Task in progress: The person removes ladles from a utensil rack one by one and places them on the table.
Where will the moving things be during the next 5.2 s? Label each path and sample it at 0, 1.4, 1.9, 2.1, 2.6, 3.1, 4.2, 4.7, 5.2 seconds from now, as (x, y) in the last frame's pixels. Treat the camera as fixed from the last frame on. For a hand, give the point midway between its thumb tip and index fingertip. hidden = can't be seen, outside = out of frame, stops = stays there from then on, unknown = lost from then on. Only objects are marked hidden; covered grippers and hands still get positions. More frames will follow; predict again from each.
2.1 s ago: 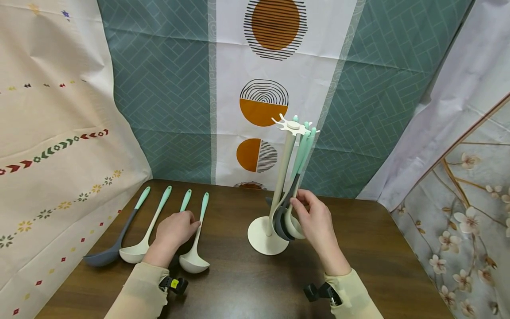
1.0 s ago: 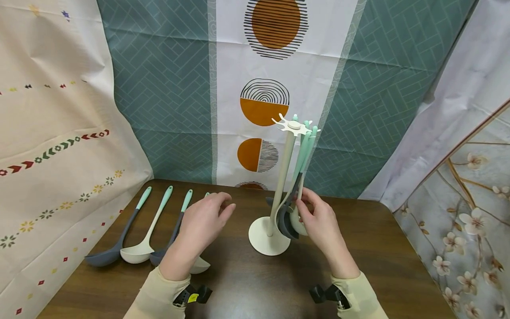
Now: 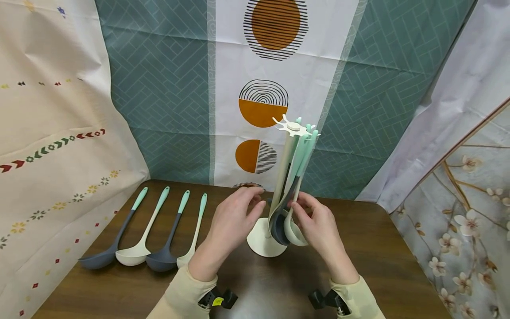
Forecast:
dark gray ladle with mint handle: (291, 191) (287, 194) (287, 194) (287, 194) (286, 193) (286, 193) (283, 192) stops
left hand: (261, 199) (280, 195) (280, 198) (280, 198) (279, 196) (279, 196) (278, 201) stops

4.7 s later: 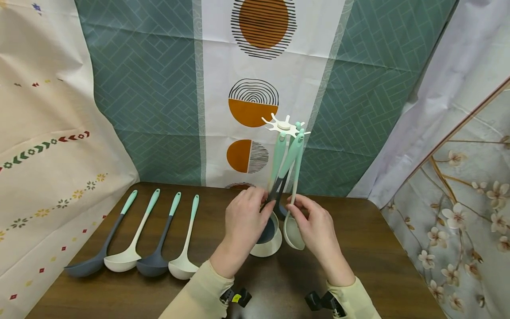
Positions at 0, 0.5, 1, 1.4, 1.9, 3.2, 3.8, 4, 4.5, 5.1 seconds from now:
dark gray ladle with mint handle: (273, 192) (275, 193) (267, 192) (256, 191) (229, 193) (221, 216) (220, 225) (219, 228) (217, 234) (217, 237)
left hand: (270, 202) (269, 203) (264, 205) (256, 207) (230, 207) (216, 227) (215, 236) (214, 238) (211, 242) (211, 244)

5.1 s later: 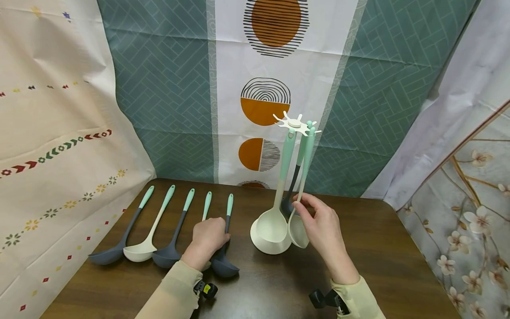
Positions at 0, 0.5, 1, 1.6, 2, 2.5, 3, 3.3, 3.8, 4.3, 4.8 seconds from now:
dark gray ladle with mint handle: (227, 231) (229, 200) stops
cream ladle with mint handle: (280, 189) (280, 189) (280, 189) (279, 189) (280, 189) (275, 187) (270, 186) (267, 185) stops
left hand: (223, 239) (227, 223) (257, 201) (274, 197) (277, 198) (273, 198) (267, 197) (264, 196) stops
right hand: (292, 203) (292, 203) (291, 204) (290, 205) (291, 206) (289, 205) (291, 204) (297, 199) (306, 190) (297, 186) (289, 186)

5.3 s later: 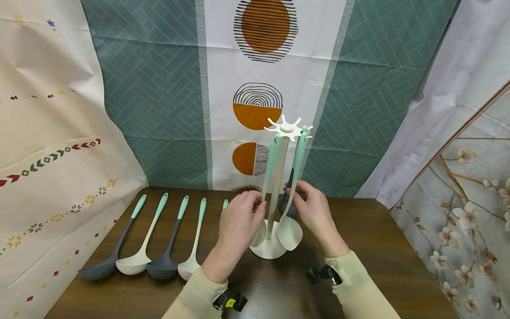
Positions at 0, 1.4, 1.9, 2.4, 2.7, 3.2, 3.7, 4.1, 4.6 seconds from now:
dark gray ladle with mint handle: (291, 178) (300, 176) (304, 175) (310, 178) (314, 182) (324, 195) (332, 205) (337, 213) (347, 219)
right hand: (283, 188) (290, 186) (297, 185) (305, 189) (311, 193) (321, 203) (330, 214) (336, 220) (347, 226)

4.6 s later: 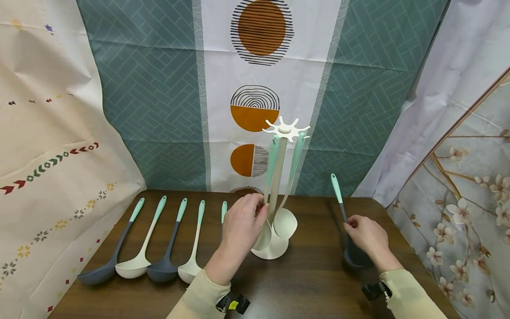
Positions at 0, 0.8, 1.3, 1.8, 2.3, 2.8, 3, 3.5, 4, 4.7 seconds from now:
dark gray ladle with mint handle: (345, 218) (358, 226) (363, 230) (367, 234) (371, 238) stops
right hand: (345, 225) (359, 232) (364, 235) (368, 238) (373, 244) (374, 246) (375, 246) (374, 243) (353, 222) (320, 205)

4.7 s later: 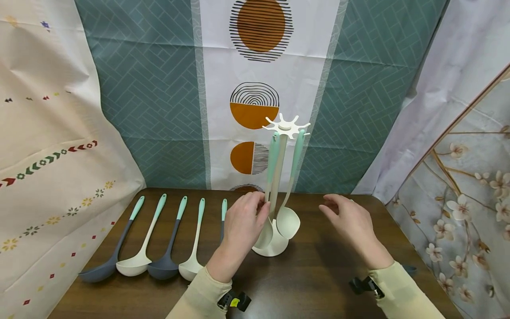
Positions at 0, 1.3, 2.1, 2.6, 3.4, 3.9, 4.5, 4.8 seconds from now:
right hand: (321, 203) (293, 196) (285, 195) stops

